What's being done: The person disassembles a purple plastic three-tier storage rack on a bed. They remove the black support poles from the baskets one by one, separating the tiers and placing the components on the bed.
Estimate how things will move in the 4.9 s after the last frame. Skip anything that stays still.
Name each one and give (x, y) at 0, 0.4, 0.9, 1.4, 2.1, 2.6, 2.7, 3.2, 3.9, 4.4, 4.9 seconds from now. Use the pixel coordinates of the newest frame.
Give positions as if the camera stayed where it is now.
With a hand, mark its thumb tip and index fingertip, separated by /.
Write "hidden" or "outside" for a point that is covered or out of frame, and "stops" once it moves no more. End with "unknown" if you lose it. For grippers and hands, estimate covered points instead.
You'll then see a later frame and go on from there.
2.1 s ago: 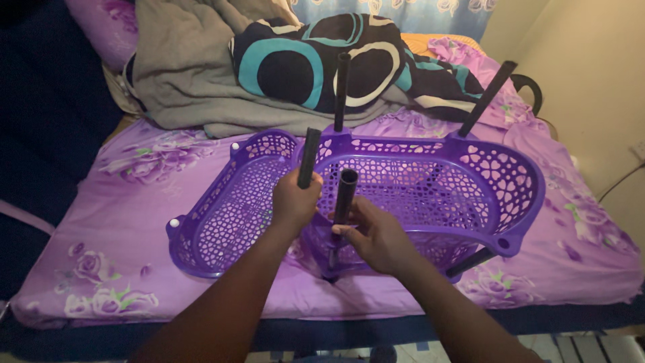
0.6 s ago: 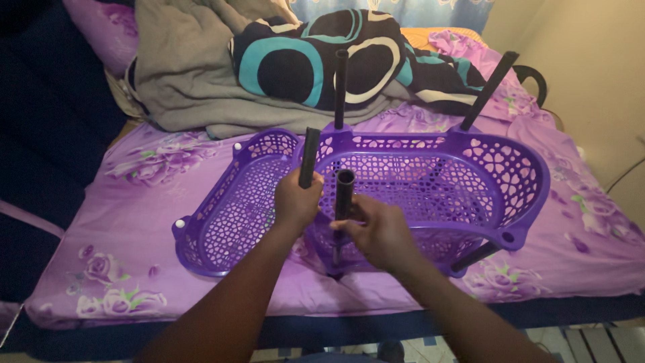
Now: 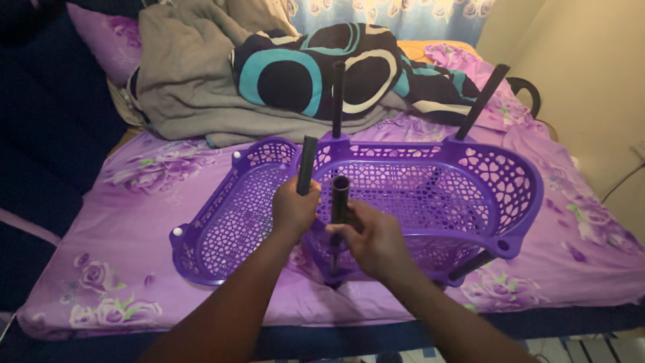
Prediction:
purple two-tier basket rack: (418, 210) (418, 210) (418, 210) (418, 210) (418, 210) (417, 196) (418, 195) (416, 191) (414, 186) (420, 184) (438, 187)
black support pole: (339, 210) (341, 207) (338, 205) (335, 206) (335, 206) (335, 206) (335, 206) (335, 206) (342, 189) (339, 196) (342, 178)
black support pole: (303, 187) (304, 186) (280, 164) (405, 78) (566, 165) (568, 188) (564, 191) (547, 198) (533, 188) (537, 195) (535, 174)
black support pole: (338, 100) (338, 100) (338, 100) (338, 100) (338, 100) (338, 100) (338, 100) (338, 100) (339, 90) (339, 90) (343, 83)
black support pole: (482, 102) (482, 102) (482, 102) (482, 102) (482, 102) (482, 102) (482, 102) (482, 102) (478, 90) (484, 89) (487, 82)
left hand: (318, 186)/(318, 188) (319, 186)/(318, 187) (296, 153)/(297, 158) (414, 82)/(420, 69) (474, 222)/(455, 211) (474, 250)/(471, 238) (476, 248)/(473, 239) (476, 239)/(474, 233) (473, 222)/(473, 219) (485, 234)/(472, 223) (472, 214)/(473, 206)
right hand: (330, 227)/(335, 210) (335, 222)/(328, 201) (330, 225)/(337, 191) (431, 172)/(416, 169) (536, 186)/(543, 178) (550, 208)/(555, 196) (542, 211)/(543, 200) (527, 219)/(528, 205) (516, 206)/(519, 197) (517, 212)/(528, 201) (523, 199)/(515, 185)

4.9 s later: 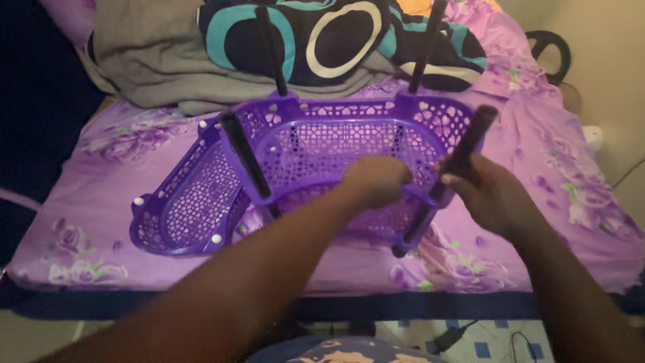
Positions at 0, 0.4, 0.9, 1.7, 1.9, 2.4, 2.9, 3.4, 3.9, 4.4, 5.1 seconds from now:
purple two-tier basket rack: (348, 166) (354, 164) (350, 158) (351, 161) (350, 167) (352, 182) (360, 174) (384, 131) (370, 146) stops
black support pole: (246, 155) (251, 130) (254, 124) (251, 127) (246, 142) (240, 174) (228, 163) (247, 58) (260, 55) (262, 60) (259, 61)
black support pole: (462, 153) (461, 125) (466, 114) (467, 118) (465, 135) (472, 176) (470, 182) (406, 159) (355, 168) (352, 172) (346, 171)
black support pole: (272, 50) (280, 56) (278, 49) (279, 50) (277, 51) (272, 62) (277, 43) outside (374, 6) (376, 15) (376, 14)
black support pole: (427, 46) (420, 48) (417, 41) (418, 44) (421, 46) (425, 58) (446, 42) (511, 33) (482, 86) (479, 97) (480, 97)
left hand: (398, 196)/(404, 187) (399, 180)/(403, 167) (402, 171)/(399, 160) (399, 176)/(396, 163) (399, 186)/(392, 175) (400, 211)/(394, 197) (386, 208)/(396, 203) (346, 164)/(351, 115) (341, 163)/(335, 160) (334, 171)/(331, 158) (361, 200)/(336, 198)
right hand: (444, 181)/(443, 166) (439, 150)/(433, 138) (440, 143)/(436, 120) (441, 149)/(438, 122) (436, 164)/(436, 142) (494, 122)/(493, 127) (466, 147)/(453, 157) (456, 166)/(450, 158) (415, 186)/(410, 179) (450, 154)/(462, 158) (446, 164)/(435, 170)

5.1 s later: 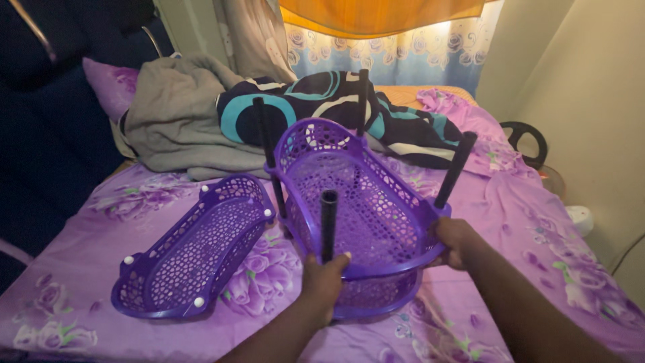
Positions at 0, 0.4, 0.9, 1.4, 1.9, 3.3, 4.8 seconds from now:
purple two-tier basket rack: (355, 212) (349, 192) (336, 216) (334, 220) (327, 222) (329, 219) (361, 207)
black support pole: (264, 133) (290, 88) (310, 112) (306, 116) (306, 116) (306, 116) (378, 93)
black support pole: (329, 227) (279, 185) (243, 187) (237, 197) (237, 197) (237, 197) (259, 130)
black support pole: (362, 103) (404, 87) (419, 128) (415, 136) (415, 136) (415, 136) (482, 154)
black support pole: (455, 170) (457, 183) (401, 230) (401, 237) (398, 247) (400, 260) (415, 240)
left hand: (346, 257)/(324, 255) (310, 229)/(277, 214) (268, 231)/(262, 211) (290, 248)/(264, 244) (392, 290)/(376, 293) (384, 301)/(375, 300) (299, 255)/(300, 256)
right hand: (430, 229)/(420, 234) (402, 239)/(396, 240) (347, 270)/(348, 277) (372, 281)/(378, 315) (375, 234)/(383, 242) (381, 230)/(384, 256) (397, 222)/(396, 229)

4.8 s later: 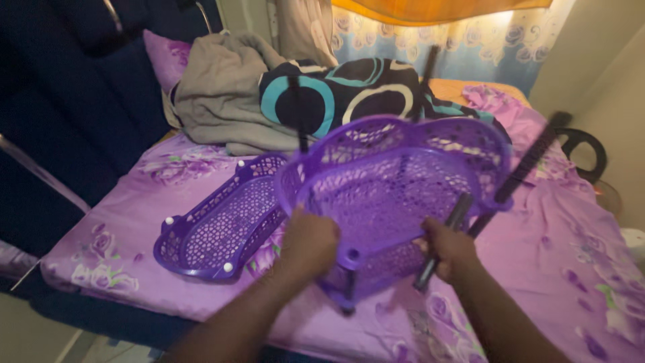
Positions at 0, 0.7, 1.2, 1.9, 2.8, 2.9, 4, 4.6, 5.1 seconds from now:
purple two-tier basket rack: (391, 202) (387, 224) (377, 216) (373, 216) (369, 220) (371, 215) (383, 217) stops
black support pole: (424, 86) (453, 132) (452, 125) stops
black support pole: (298, 114) (321, 122) (318, 115) stops
black support pole: (531, 158) (504, 241) (504, 237) (492, 231) (514, 194) (496, 207) (407, 227) (392, 224) (393, 224)
black support pole: (442, 242) (395, 295) (368, 247) (394, 252) (385, 259) (384, 258) (398, 219) (361, 206) (359, 203)
left hand: (325, 241)/(326, 243) (312, 233)/(310, 230) (389, 214)/(391, 229) (423, 272)/(406, 259) (418, 277)/(398, 263) (424, 264)/(405, 258) (378, 259)/(361, 260) (379, 260)/(364, 257) (358, 247)/(357, 251)
right hand: (426, 222)/(425, 229) (387, 264)/(382, 271) (375, 253)/(378, 242) (482, 207)/(478, 223) (499, 172)/(505, 186) (490, 188)/(487, 187) (403, 219)/(401, 221) (501, 198)/(523, 194) (488, 229)/(481, 234)

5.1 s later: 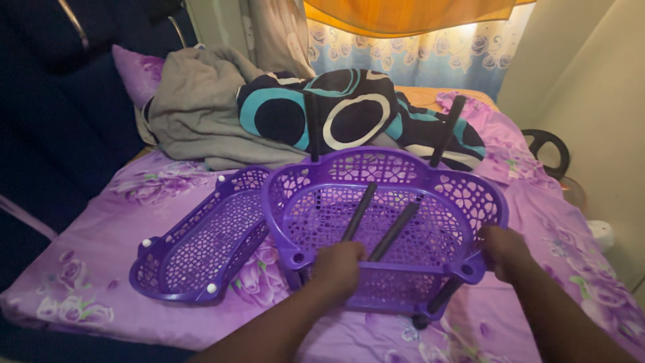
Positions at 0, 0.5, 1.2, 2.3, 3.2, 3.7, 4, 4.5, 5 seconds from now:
purple two-tier basket rack: (383, 228) (369, 227) (364, 235) (372, 230) (369, 233) (373, 233) (373, 233) (379, 236) (372, 241)
black support pole: (447, 131) (458, 136) (448, 149) (457, 148) (425, 181) (368, 227) (359, 228) (370, 244) hidden
black support pole: (311, 127) (318, 104) (315, 123) (315, 123) (315, 123) (315, 123) (315, 123) (315, 123) (308, 137)
black support pole: (394, 232) (372, 228) (368, 239) stops
black support pole: (359, 213) (348, 200) (347, 216) stops
left hand: (362, 258)/(361, 261) (321, 244)/(324, 243) (384, 247)/(381, 237) (402, 278)/(379, 223) (402, 262)/(375, 216) (346, 224)/(339, 212) (308, 200)/(297, 172) (265, 173)/(271, 156) (258, 206)/(260, 171)
right hand: (482, 231)/(475, 236) (461, 250)/(455, 251) (473, 181)/(496, 177) (447, 131)/(444, 142) (407, 170)/(407, 175) (364, 212)/(368, 214) (354, 218)/(372, 210) (351, 179)/(373, 173) (286, 118)/(307, 116)

